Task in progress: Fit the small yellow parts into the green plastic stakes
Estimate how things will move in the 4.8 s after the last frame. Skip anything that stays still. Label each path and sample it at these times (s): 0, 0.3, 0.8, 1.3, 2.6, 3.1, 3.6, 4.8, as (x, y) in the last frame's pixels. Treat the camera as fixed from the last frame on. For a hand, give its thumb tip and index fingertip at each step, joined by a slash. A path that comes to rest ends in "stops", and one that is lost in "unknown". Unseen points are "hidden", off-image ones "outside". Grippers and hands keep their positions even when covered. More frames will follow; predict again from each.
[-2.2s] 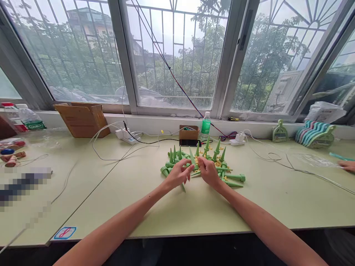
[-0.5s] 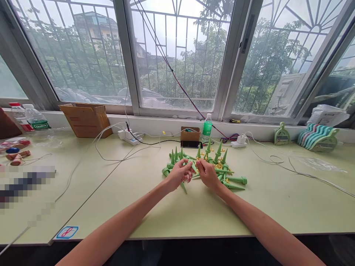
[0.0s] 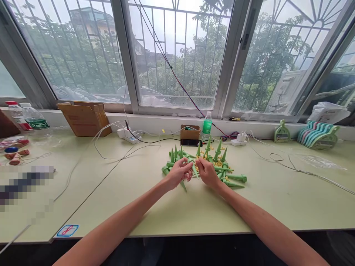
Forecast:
left hand: (195, 162)/(191, 163) (196, 164)/(191, 164) (197, 167)/(193, 166) (193, 168)/(197, 167) (195, 165)/(193, 165) (195, 165)/(190, 165) (195, 164)/(191, 163) (196, 165)/(199, 163)

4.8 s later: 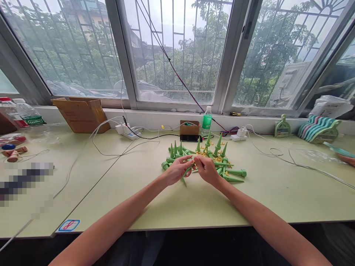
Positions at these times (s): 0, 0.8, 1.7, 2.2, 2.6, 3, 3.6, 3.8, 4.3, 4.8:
green plastic stake: (188, 168) (188, 168) (188, 164) (190, 177) stops
left hand: (195, 160)/(198, 159) (194, 159)/(197, 158) (191, 155)/(188, 154) (194, 166)/(192, 166) (193, 169)/(190, 171) (189, 160)/(188, 164) (186, 166)/(186, 169) (187, 164)/(187, 168) stops
right hand: (195, 158)/(196, 168) (195, 158)/(196, 167) (197, 154)/(200, 164) (200, 152)/(202, 161) (199, 152)/(202, 162) (199, 152)/(203, 162) (200, 153)/(200, 158) (201, 155)/(200, 156) (200, 161)/(200, 164) (200, 161)/(200, 165)

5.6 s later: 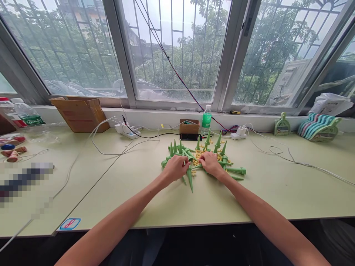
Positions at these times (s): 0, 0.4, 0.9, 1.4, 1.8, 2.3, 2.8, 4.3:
small yellow plastic part: (199, 160) (197, 157) (194, 159) (193, 158) (193, 156) (192, 155) (189, 155) (194, 152)
left hand: (189, 162)/(187, 167) (192, 162)/(188, 167) (193, 163)/(194, 166) (193, 161)/(193, 165) (194, 161)/(193, 162) (192, 157)/(191, 161) (189, 154)/(187, 158) (194, 170)/(189, 168)
right hand: (199, 159)/(201, 164) (198, 156)/(199, 160) (193, 157)/(193, 161) (194, 156)/(193, 160) (194, 156)/(192, 159) (194, 155)/(191, 158) (191, 158)/(189, 157) (197, 153)/(194, 154)

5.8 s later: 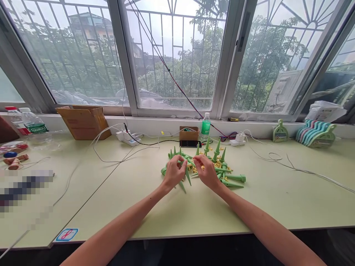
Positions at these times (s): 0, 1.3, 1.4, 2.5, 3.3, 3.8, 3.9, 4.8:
left hand: (188, 161)/(184, 165) (187, 160)/(186, 162) (189, 162)/(187, 161) (189, 168)/(190, 162) (189, 170)/(191, 163) stops
right hand: (195, 161)/(192, 161) (194, 161)/(192, 163) (194, 162)/(192, 164) (191, 164)/(190, 164) (191, 163)/(193, 169) (193, 162)/(196, 172) stops

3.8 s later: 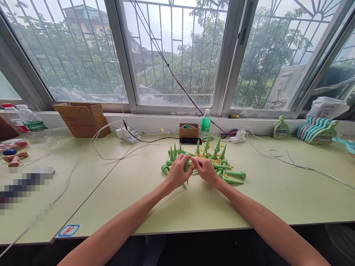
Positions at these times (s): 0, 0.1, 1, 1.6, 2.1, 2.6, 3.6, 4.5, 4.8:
right hand: (193, 159)/(196, 169) (193, 159)/(196, 169) (194, 158)/(196, 170) (191, 163)/(191, 165) (192, 161)/(195, 168) (192, 160)/(195, 169) (191, 162)/(192, 167) (193, 159)/(196, 168) (190, 163)/(190, 164)

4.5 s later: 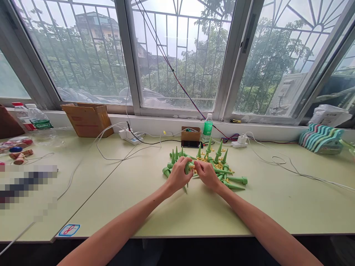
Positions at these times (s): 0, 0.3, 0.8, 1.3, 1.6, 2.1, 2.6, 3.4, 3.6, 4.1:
right hand: (195, 162)/(197, 172) (192, 166)/(191, 167) (193, 165)/(194, 171) (194, 163)/(197, 172) (193, 163)/(196, 171) (192, 165)/(194, 171) stops

